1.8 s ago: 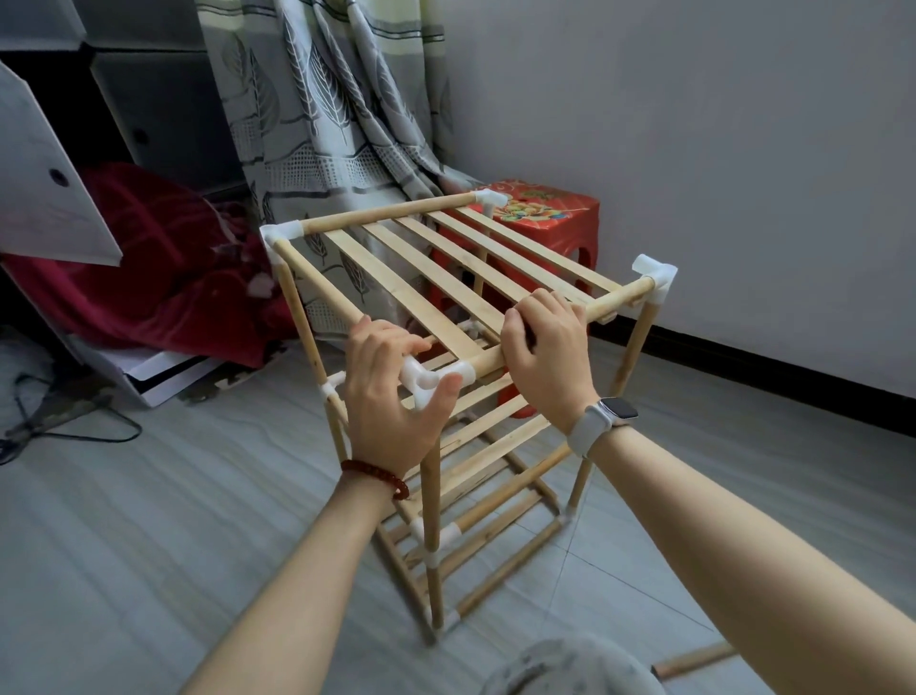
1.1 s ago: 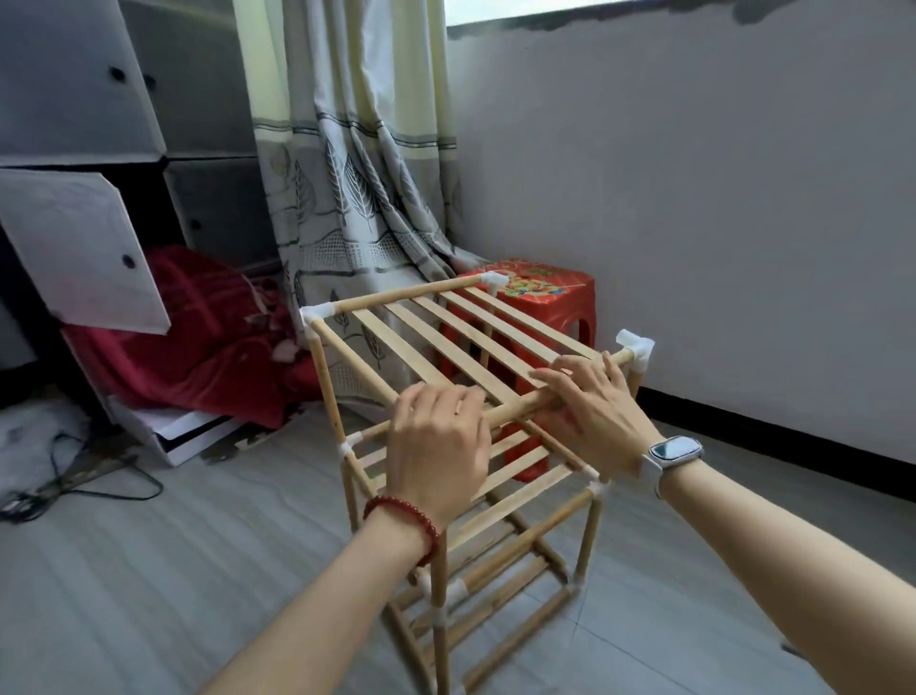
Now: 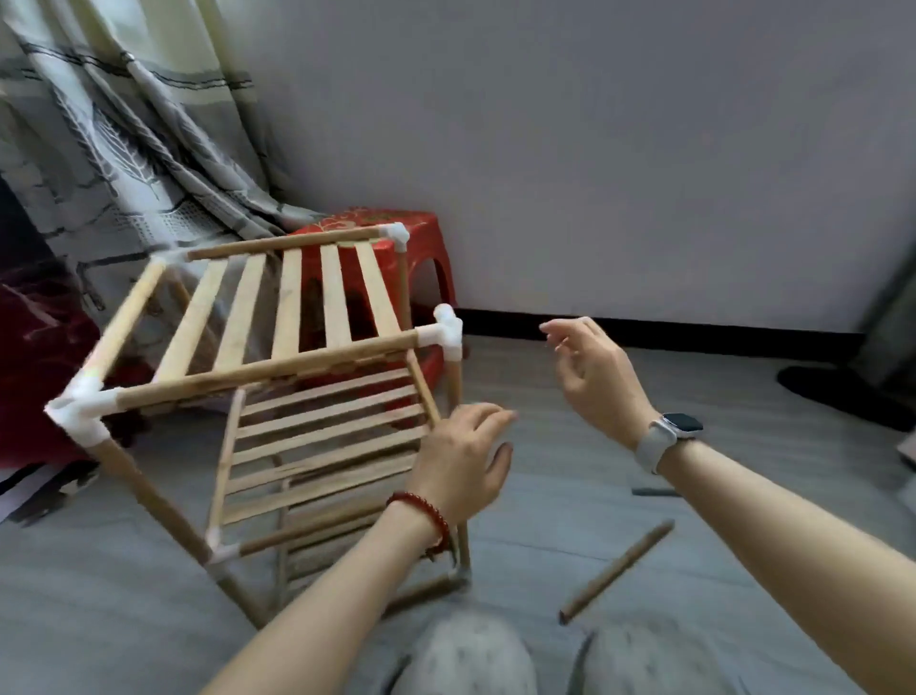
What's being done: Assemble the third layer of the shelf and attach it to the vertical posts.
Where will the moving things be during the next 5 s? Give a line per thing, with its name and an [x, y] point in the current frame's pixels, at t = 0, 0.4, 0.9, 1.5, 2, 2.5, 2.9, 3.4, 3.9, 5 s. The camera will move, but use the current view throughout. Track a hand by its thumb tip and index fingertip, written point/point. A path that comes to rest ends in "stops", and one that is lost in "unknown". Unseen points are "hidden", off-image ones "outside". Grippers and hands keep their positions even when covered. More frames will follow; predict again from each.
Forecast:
wooden slatted shelf rack: [315, 430] [315, 430] [315, 430] [315, 430] [344, 417] [361, 450] [411, 450] [440, 429] [484, 422] [479, 421]
round wooden rod: [617, 570] [617, 570] [629, 566] [638, 422] [635, 399] [594, 377] [614, 342] [598, 346] [570, 355] [544, 367]
left hand: [512, 450]/[517, 419] [569, 500]/[571, 487] [561, 492]/[562, 482] [547, 310]/[536, 307] [456, 339]/[454, 359] [466, 425]/[443, 410] [403, 392]/[391, 384] [357, 382]/[351, 380] [372, 340]/[397, 345] [364, 348]/[390, 336]
right hand: [573, 358]/[551, 340] [635, 581]/[612, 556] [617, 568]/[606, 559] [610, 390]/[605, 376] [602, 375]/[591, 356] [558, 363]/[548, 346] [559, 324]/[559, 312] [577, 334]/[568, 332] [521, 352]/[511, 344] [482, 368]/[470, 349]

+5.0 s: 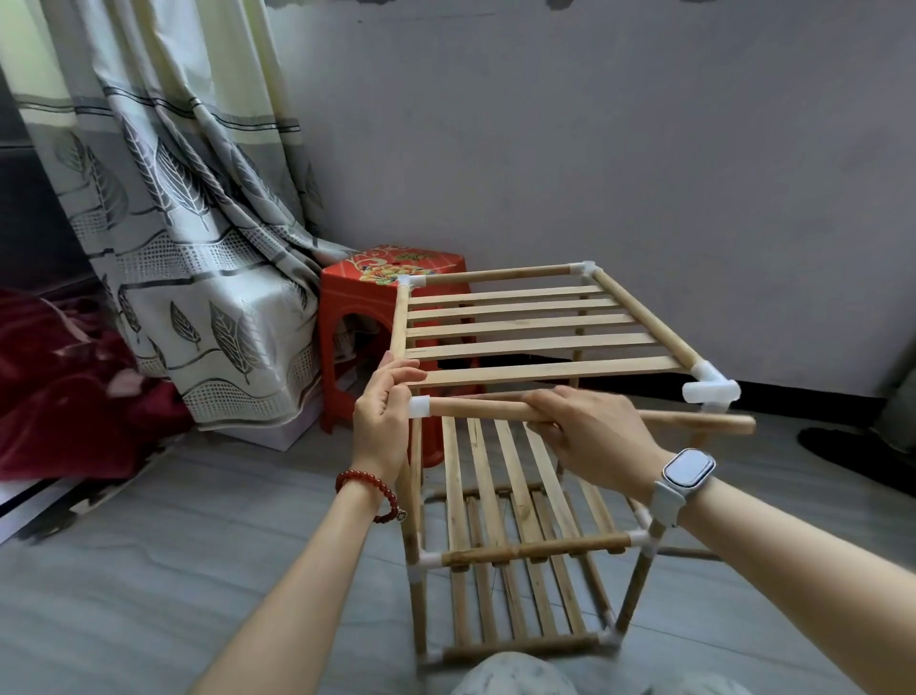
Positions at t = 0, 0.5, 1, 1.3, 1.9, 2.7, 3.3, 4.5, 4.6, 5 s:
wooden slatted shelf rack: [515, 466] [509, 460] [512, 457] [531, 458] [517, 467] [518, 457] [511, 454] [522, 449] [533, 448] [562, 435]
round wooden rod: [584, 414] [567, 391] [568, 391] [560, 387] [489, 387] [490, 390] [486, 391] [482, 399] [504, 404] [538, 408]
left hand: [401, 385]/[429, 375] [397, 383]/[426, 357] [402, 385]/[422, 381] [550, 395]/[543, 376] [573, 413]/[552, 393] [657, 406]/[616, 429] [652, 415]/[610, 426] [631, 388]/[617, 378] [656, 383]/[640, 365] [650, 375]/[703, 345]
right hand: [523, 412]/[509, 392] [485, 390]/[501, 391] [519, 381]/[515, 379] [697, 356]/[677, 343] [626, 354]/[624, 400] [627, 351]/[626, 381] [613, 349]/[619, 392] [647, 396]/[621, 416] [670, 391]/[647, 410] [704, 385]/[693, 398]

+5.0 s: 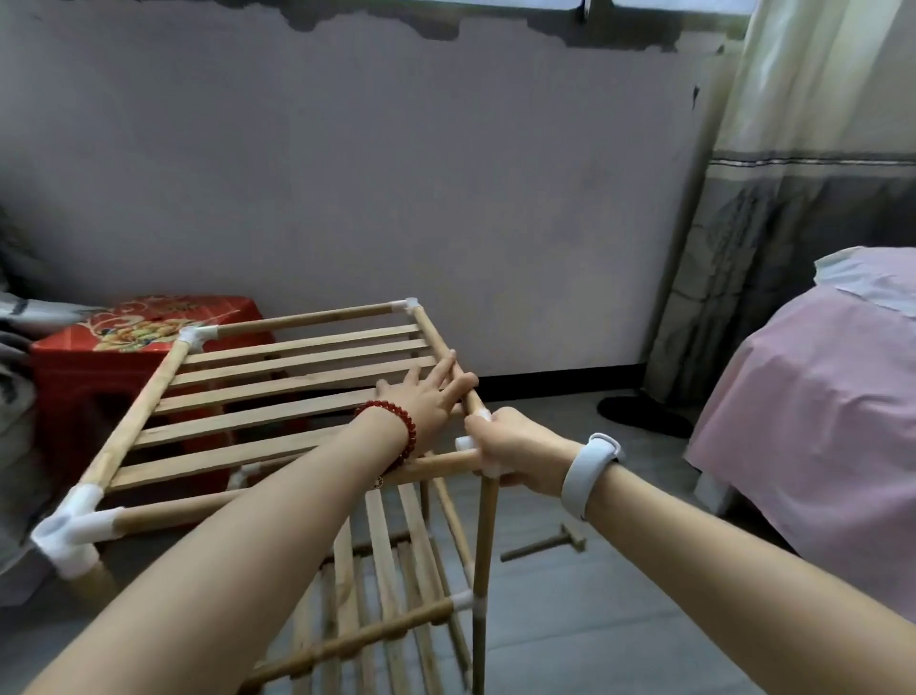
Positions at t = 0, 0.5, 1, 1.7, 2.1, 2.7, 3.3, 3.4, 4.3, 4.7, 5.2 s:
wooden slatted shelf rack: [329, 523] [334, 529] [339, 508] [336, 514] [337, 515] [343, 520] [316, 506] [319, 500] [313, 506] [307, 525] [296, 548]
round wooden rod: [308, 492] [313, 498] [311, 503] [312, 489] [305, 495] [310, 504] [335, 540] [337, 532] [346, 531] [337, 523] [312, 531]
left hand: [431, 417]/[475, 375] [427, 422]/[474, 380] [429, 423]/[476, 383] [439, 412]/[478, 375] [449, 411]/[479, 373] [444, 420]/[489, 382] [472, 372]/[451, 397] [473, 370]/[456, 389] [469, 368]/[442, 394] [458, 379]/[457, 389] [471, 455]/[464, 456]
right hand: [471, 424]/[462, 441] [467, 434]/[467, 449] [468, 426]/[477, 456] [480, 412]/[487, 416] [452, 446]/[463, 435] [459, 460]/[464, 457] [467, 418]/[474, 440] [473, 416]/[483, 433] [488, 408]/[491, 438] [487, 390]/[478, 423] [487, 393]/[481, 432]

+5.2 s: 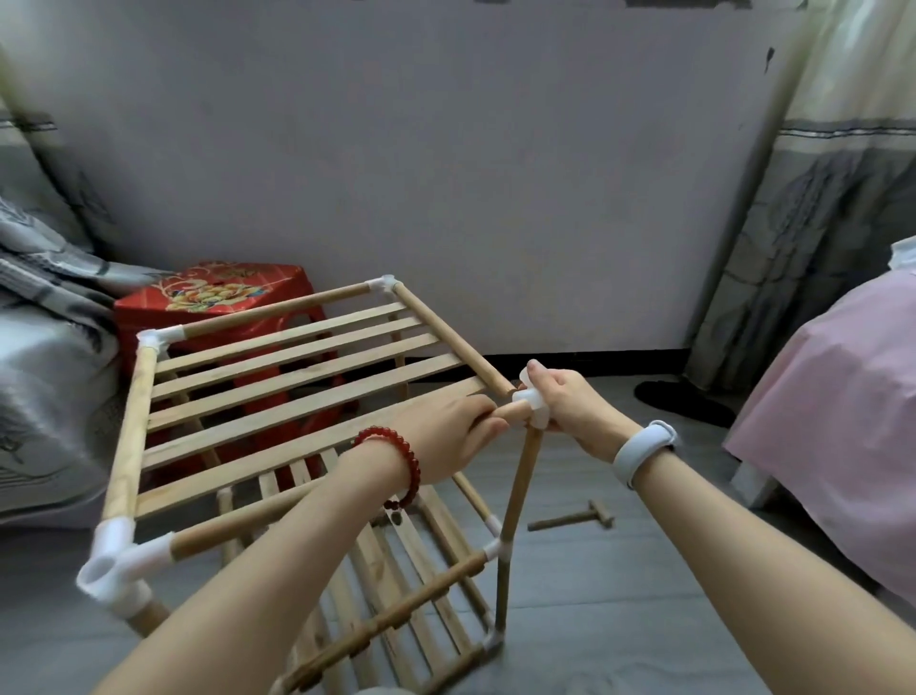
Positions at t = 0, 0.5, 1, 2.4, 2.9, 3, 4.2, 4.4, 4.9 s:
wooden slatted shelf rack: [343, 487] [344, 491] [344, 487] [344, 500] [344, 505] [342, 502] [349, 480] [345, 465] [336, 427]
round wooden rod: [358, 473] [359, 470] [364, 471] [359, 474] [354, 475] [352, 479] [368, 464] [371, 470] [462, 428]
left hand: [506, 415]/[498, 417] [503, 416]/[493, 418] [489, 383]/[506, 343] [497, 421]/[483, 432] [498, 428]/[485, 439] [496, 421]/[477, 434] [495, 369]/[504, 350] [485, 353]/[488, 338] [439, 266]/[422, 251]
right hand: [523, 359]/[515, 397] [521, 362]/[513, 401] [508, 367]/[490, 397] [524, 371]/[516, 404] [513, 374]/[506, 402] [517, 375]/[498, 402] [491, 361]/[496, 394] [480, 344]/[495, 372] [443, 267]/[448, 270]

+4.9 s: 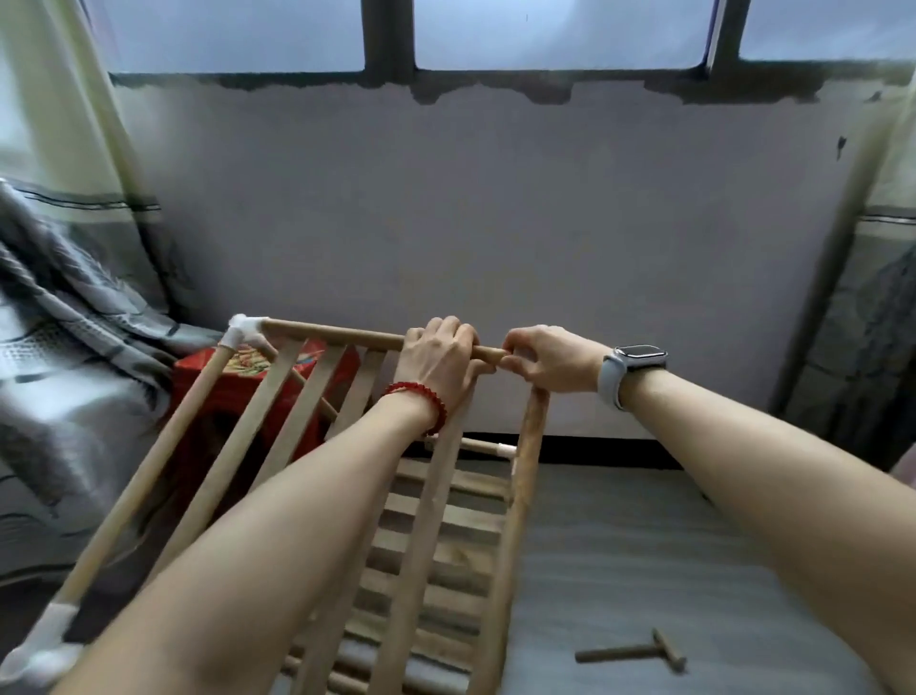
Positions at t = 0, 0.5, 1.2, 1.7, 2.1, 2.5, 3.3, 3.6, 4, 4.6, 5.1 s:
wooden slatted shelf rack: [365, 530] [377, 653] [429, 647] [430, 640] [432, 635] [426, 636] [429, 622] [430, 614] [421, 604] stops
round wooden rod: [510, 545] outside outside outside outside outside outside outside hidden hidden hidden
left hand: [491, 353]/[473, 336] [532, 452]/[491, 441] outside outside outside outside outside outside [502, 526]/[487, 535] [509, 521]/[491, 539] outside
right hand: [496, 355]/[501, 357] [554, 449]/[548, 434] [666, 662]/[646, 661] [646, 683]/outside [641, 669]/outside [629, 684]/outside [564, 611]/[570, 645] [564, 609]/[572, 644] [547, 577]/[552, 603] [549, 568]/[556, 604] [602, 650]/[590, 661]

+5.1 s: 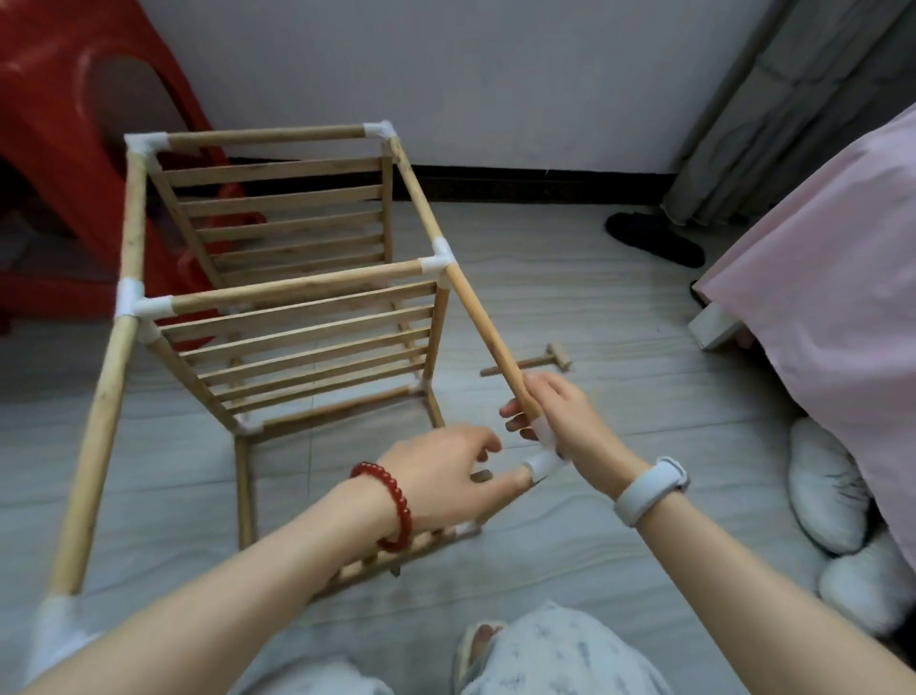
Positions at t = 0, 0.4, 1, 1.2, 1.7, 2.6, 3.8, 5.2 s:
wooden slatted shelf rack: [308, 351] [308, 359] [303, 374] [303, 375] [329, 372] [326, 372] [297, 340] [281, 332]
round wooden rod: hidden [512, 508] [506, 520] [504, 530] [515, 525] [511, 528] [463, 493] [456, 503]
left hand: [519, 452]/[493, 425] [515, 490]/[493, 481] [507, 487]/[485, 491] [515, 490]/[487, 514] [528, 479]/[495, 502] [521, 499]/[487, 502] [460, 445]/[436, 455] [13, 468]/[18, 458]
right hand: [520, 369]/[506, 380] [515, 393]/[514, 423] [515, 392]/[506, 425] [523, 395]/[495, 425] [523, 401]/[511, 441] [509, 405]/[498, 436] [477, 369]/[471, 387] [481, 377]/[484, 367]

